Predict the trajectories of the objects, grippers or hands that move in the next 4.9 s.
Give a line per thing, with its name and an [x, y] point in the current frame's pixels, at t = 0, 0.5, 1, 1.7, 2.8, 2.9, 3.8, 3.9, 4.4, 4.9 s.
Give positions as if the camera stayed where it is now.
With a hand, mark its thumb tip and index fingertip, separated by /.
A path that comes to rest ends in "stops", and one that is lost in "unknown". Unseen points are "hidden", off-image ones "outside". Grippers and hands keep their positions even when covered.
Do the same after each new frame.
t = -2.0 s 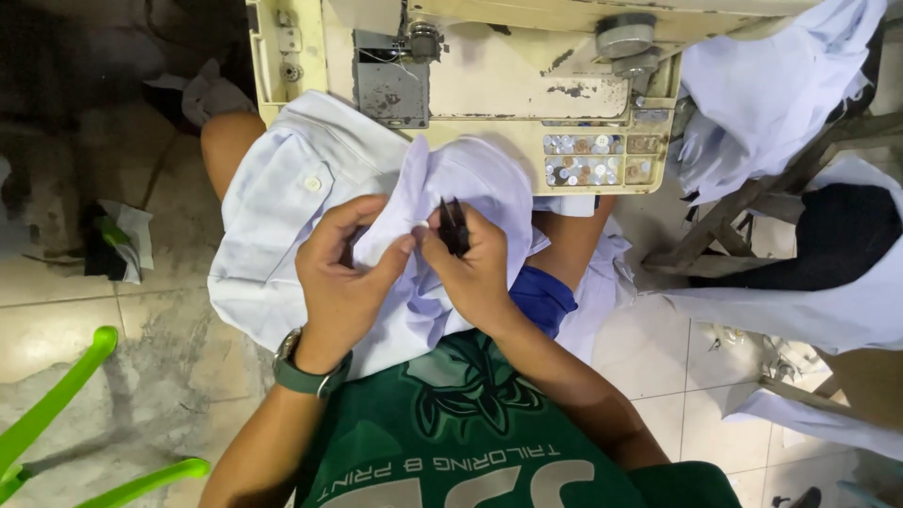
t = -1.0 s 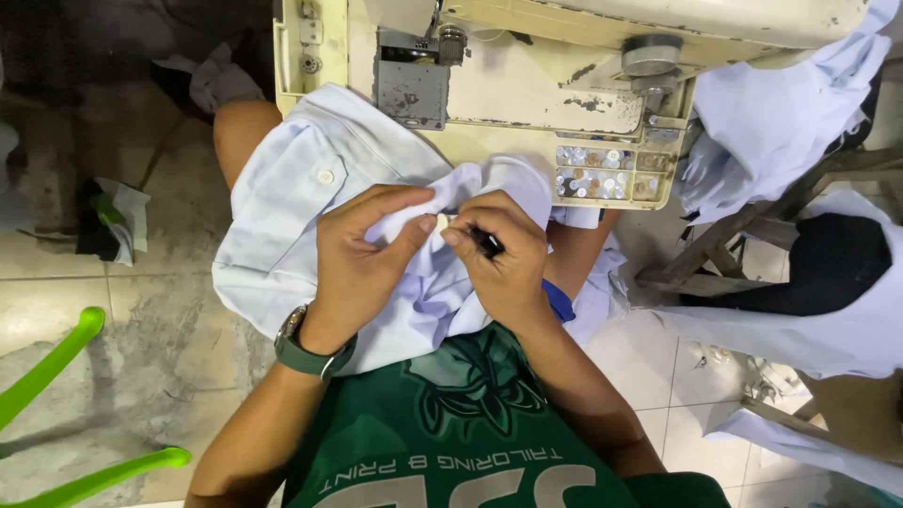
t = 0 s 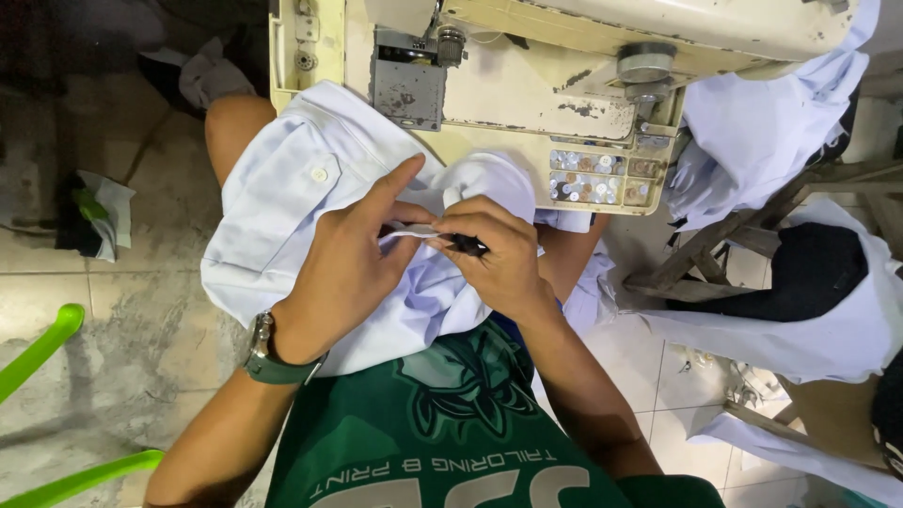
black thread snips: [464, 244] [477, 242] [470, 239] [435, 189] [508, 151] [511, 127] [500, 115] stops
left hand: [410, 238]/[422, 166] [436, 244]/[434, 234] [421, 223]/[418, 224] [410, 178]/[401, 177] [380, 115]/[379, 137] [365, 67]/[374, 33] [340, 59]/[356, 70] [336, 51]/[340, 61] [320, 47]/[323, 53] [273, 35]/[285, 37]
right hand: [428, 231]/[430, 223] [441, 231]/[442, 231] [441, 220]/[438, 215] [420, 172]/[426, 177] [482, 153]/[507, 115] [492, 134]/[517, 93] outside outside [817, 36]/outside [562, 119]/[563, 117]

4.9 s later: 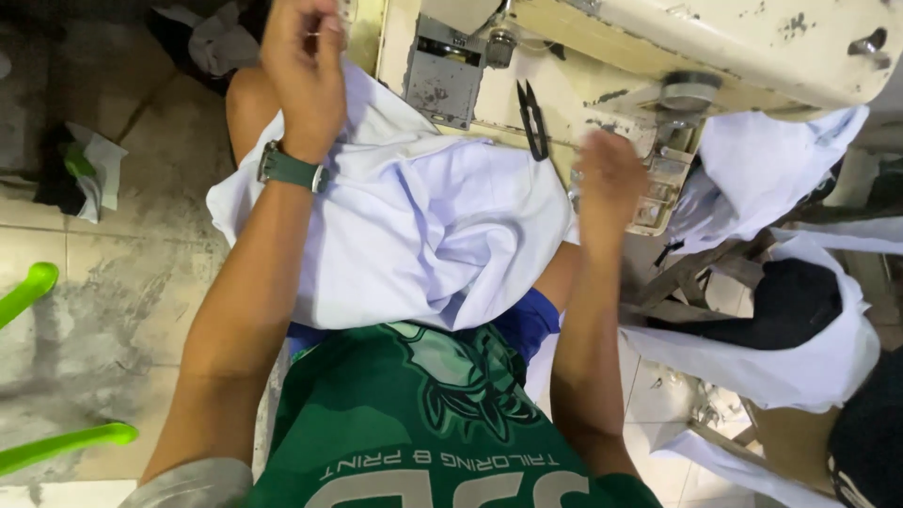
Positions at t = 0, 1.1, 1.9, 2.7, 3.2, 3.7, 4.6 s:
black thread snips: [532, 120] [466, 79] [484, 121] [486, 137] stops
left hand: [324, 14]/[336, 18] [257, 15]/outside [414, 44]/[420, 64] [458, 29]/[449, 38] [441, 25]/[440, 34] [433, 30]/[433, 40] [425, 25]/[440, 5]
right hand: [591, 136]/[590, 134] [463, 91]/[480, 66] [484, 135]/[493, 112] [848, 72]/[842, 12] [846, 99]/[890, 23] [896, 54]/outside [858, 43]/[807, 24]

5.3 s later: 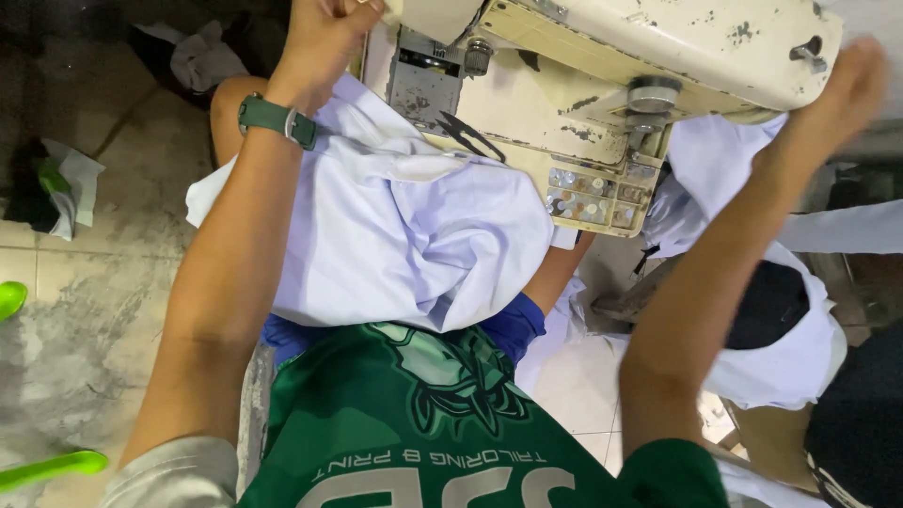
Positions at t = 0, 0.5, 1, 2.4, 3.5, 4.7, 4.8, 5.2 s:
black thread snips: [471, 137] [463, 137] [475, 131] hidden hidden [548, 117] stops
round metal bobbin case: hidden hidden hidden hidden hidden [475, 236] [475, 235] [451, 218]
gray metal slide plate: [423, 97] [423, 97] [423, 97] [433, 135] stops
left hand: [382, 5]/[343, 25] [415, 73]/[426, 55] [422, 71]/[422, 67] [422, 85]/[426, 68] [418, 119]/[413, 118] [478, 253]/[501, 209] [473, 254]/[495, 210] [455, 244]/[448, 164]
right hand: [865, 66]/[826, 60] [459, 153]/[470, 124] [488, 138]/[476, 129] [433, 85]/[434, 58] [478, 125]/[472, 105] [477, 262]/[496, 212] [488, 243]/[495, 220] [464, 238]/[494, 190]

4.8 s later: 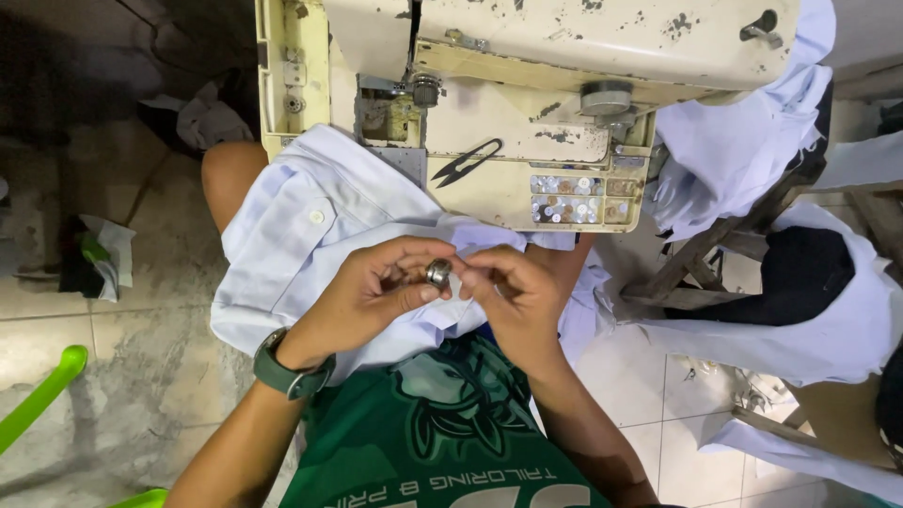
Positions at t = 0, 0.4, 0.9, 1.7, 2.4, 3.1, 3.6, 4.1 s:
round metal bobbin case: [439, 272] [424, 253] [428, 259] [410, 164] hidden hidden hidden hidden
left hand: [439, 292]/[456, 245] [431, 277]/[414, 201] [421, 270]/[408, 187] [413, 160]/[417, 170] [389, 110]/[410, 101] [384, 112]/[402, 96] [387, 112]/[397, 99] [391, 115]/[388, 97]
right hand: [458, 275]/[462, 252] [436, 272]/[455, 223] [429, 269]/[428, 244] [417, 177]/[405, 154] [415, 105]/[429, 119] [417, 92]/[421, 106] [381, 105]/[413, 84] [393, 107]/[418, 97]

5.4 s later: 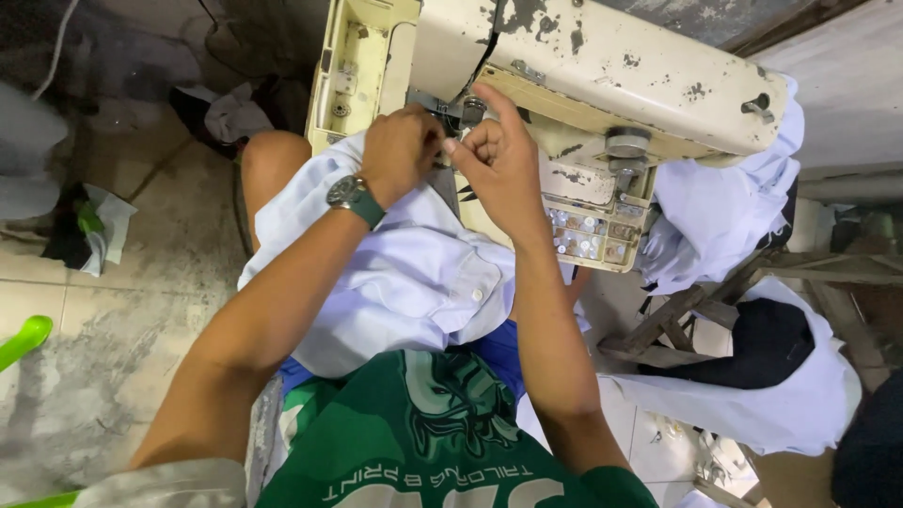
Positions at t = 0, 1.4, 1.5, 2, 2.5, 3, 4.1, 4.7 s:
left hand: [437, 143]/[439, 143] [427, 145]/[429, 151] [425, 145]/[428, 152] [434, 122]/[432, 129] [424, 113]/[426, 117] [411, 106]/[411, 102] [395, 96]/[408, 94] [401, 95]/[410, 84]
right hand: [453, 142]/[477, 91] [837, 76]/[808, 80] [817, 67]/[772, 77] [780, 91]/[738, 91] [777, 94]/[733, 85] [660, 207]/[645, 208] [455, 142]/[449, 151] [437, 178]/[426, 185]

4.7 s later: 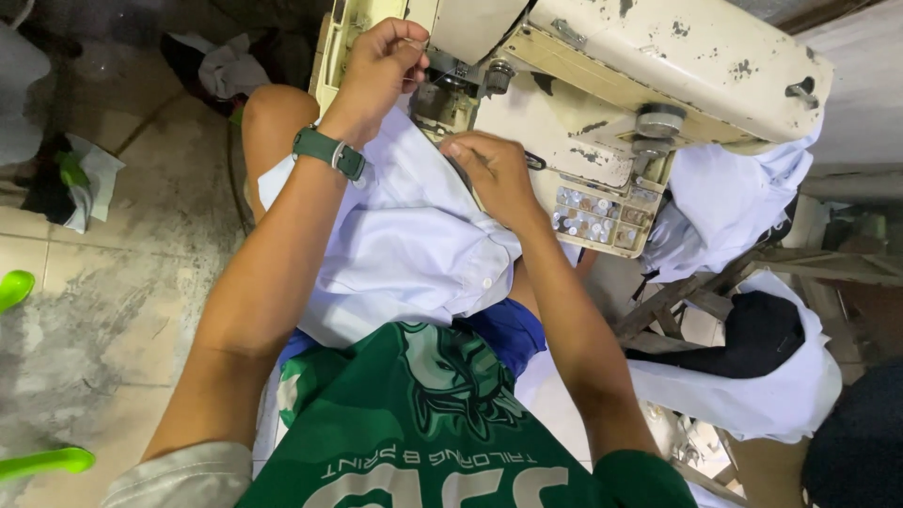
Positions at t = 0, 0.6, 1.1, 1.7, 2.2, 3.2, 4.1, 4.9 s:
black thread snips: [531, 161] [512, 150] [489, 136] [460, 118] [481, 199] [534, 172] stops
left hand: [417, 52]/[428, 40] [402, 42]/[411, 36] [424, 59]/[434, 53] [438, 61]/[433, 54] [440, 83]/[442, 75] [407, 125]/[411, 144] [396, 140]/[406, 143] [416, 173]/[425, 177]
right hand: [453, 145]/[441, 153] [508, 157]/[519, 135] [443, 115]/[456, 89] [452, 116]/[447, 109] [456, 196]/[473, 214] [857, 107]/[830, 124] [583, 155]/[592, 151] [463, 72]/[463, 97]

